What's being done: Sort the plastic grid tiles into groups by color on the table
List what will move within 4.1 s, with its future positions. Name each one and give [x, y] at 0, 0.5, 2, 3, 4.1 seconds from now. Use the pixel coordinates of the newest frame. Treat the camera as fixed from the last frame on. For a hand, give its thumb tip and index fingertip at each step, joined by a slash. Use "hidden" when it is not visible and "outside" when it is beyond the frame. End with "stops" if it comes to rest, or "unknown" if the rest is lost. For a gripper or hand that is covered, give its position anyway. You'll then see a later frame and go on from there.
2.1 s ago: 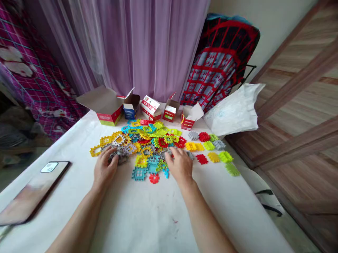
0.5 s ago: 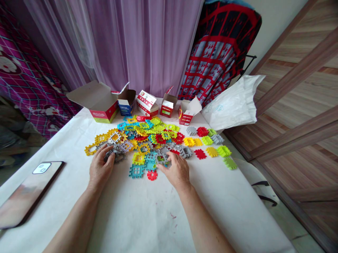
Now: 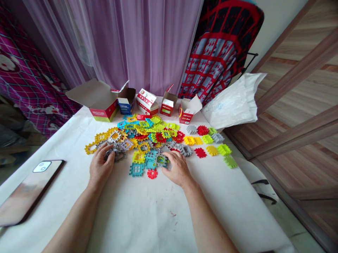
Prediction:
gray square frame tile: [162, 161] [161, 158] [189, 149] [189, 150] [185, 150]
right hand: [164, 167]/[162, 154] [158, 164]/[163, 154] [187, 152]/[193, 148] [187, 153]/[193, 148] [161, 164]/[159, 162]

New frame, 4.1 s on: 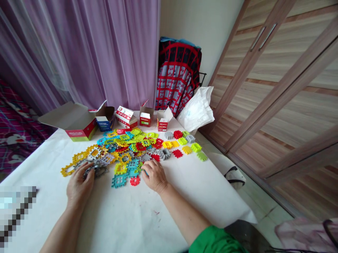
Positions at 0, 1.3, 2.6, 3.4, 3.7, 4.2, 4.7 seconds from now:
gray round gear tile: [139, 154] [139, 154] [135, 160] [141, 165] [139, 164] [140, 161] [169, 132]
left hand: [93, 167]/[94, 164] [97, 180]/[94, 171] [98, 184]/[98, 175] [99, 184]/[98, 175] [99, 184]/[99, 175] stops
right hand: [143, 171]/[141, 170] [147, 165]/[142, 165] [132, 166]/[132, 159] [149, 161]/[145, 157] [147, 168]/[146, 161] [145, 170]/[145, 161] [172, 135]/[175, 133]

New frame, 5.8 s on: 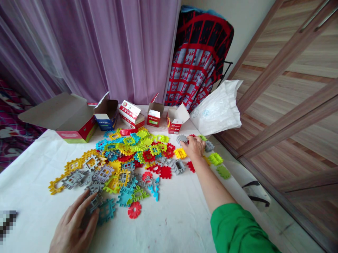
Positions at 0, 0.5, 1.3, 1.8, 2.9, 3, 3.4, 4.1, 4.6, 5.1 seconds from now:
left hand: [95, 213]/[96, 195] [95, 213]/[96, 195] [95, 208]/[96, 192] [95, 208]/[96, 192] [94, 209]/[95, 192] [94, 209]/[95, 192] [95, 207]/[96, 191] [93, 205]/[95, 190] [96, 206]/[94, 190] [96, 206]/[95, 190]
right hand: [183, 142]/[187, 140] [185, 141]/[188, 139] [173, 183]/[167, 181] [193, 150]/[186, 148] [188, 147]/[183, 147] [188, 150]/[183, 149] [161, 185]/[152, 184] stops

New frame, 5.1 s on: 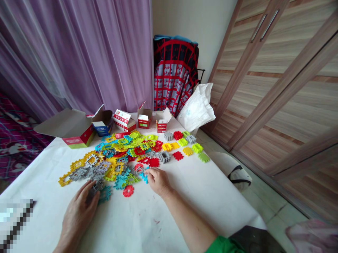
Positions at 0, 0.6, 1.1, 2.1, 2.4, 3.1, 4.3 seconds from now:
blue square grid tile: [122, 179] [122, 179] [122, 179] [122, 179] [122, 179] [123, 180] [141, 164]
right hand: [150, 174]/[143, 174] [149, 175]/[142, 175] [150, 174]/[144, 177] [150, 175]/[144, 177] [150, 175]/[145, 176] [124, 181]/[127, 175] [144, 167]/[143, 163]

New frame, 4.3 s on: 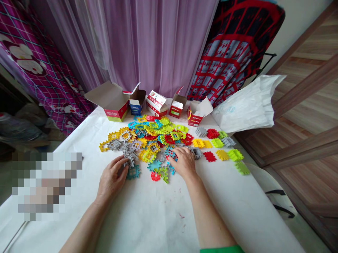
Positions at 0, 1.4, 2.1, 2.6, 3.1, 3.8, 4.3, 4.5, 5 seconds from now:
blue square grid tile: [170, 153] [171, 157] [228, 168] stops
left hand: [127, 166]/[128, 161] [127, 166]/[129, 160] [128, 166]/[130, 160] [126, 168]/[127, 160] [129, 167]/[128, 160] [128, 167]/[129, 161] [129, 167]/[130, 160] [128, 167]/[129, 161] [120, 150]/[121, 147]
right hand: [171, 156]/[171, 151] [173, 160]/[175, 154] [228, 174]/[232, 170] [227, 172]/[230, 169] [230, 172]/[229, 169] [209, 171]/[205, 170] [174, 154]/[170, 154] [176, 149]/[173, 148] [179, 151]/[176, 150]

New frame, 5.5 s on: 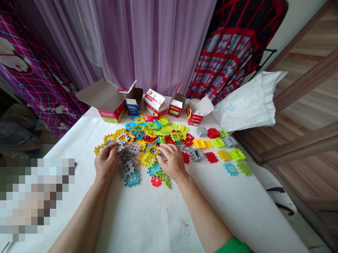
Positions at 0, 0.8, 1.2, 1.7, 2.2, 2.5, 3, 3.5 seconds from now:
yellow square frame tile: [154, 150] [166, 153] [166, 155] [166, 157] stops
gray square grid tile: hidden [155, 148] [155, 148] [159, 146] [158, 148] [154, 155] [153, 156] [177, 143]
right hand: [159, 155]/[157, 149] [165, 158]/[165, 156] [161, 154]/[161, 151] [160, 149]/[160, 153] [165, 147]/[168, 154] [165, 153]/[168, 163] [150, 161]/[156, 156] [179, 150]/[180, 143]

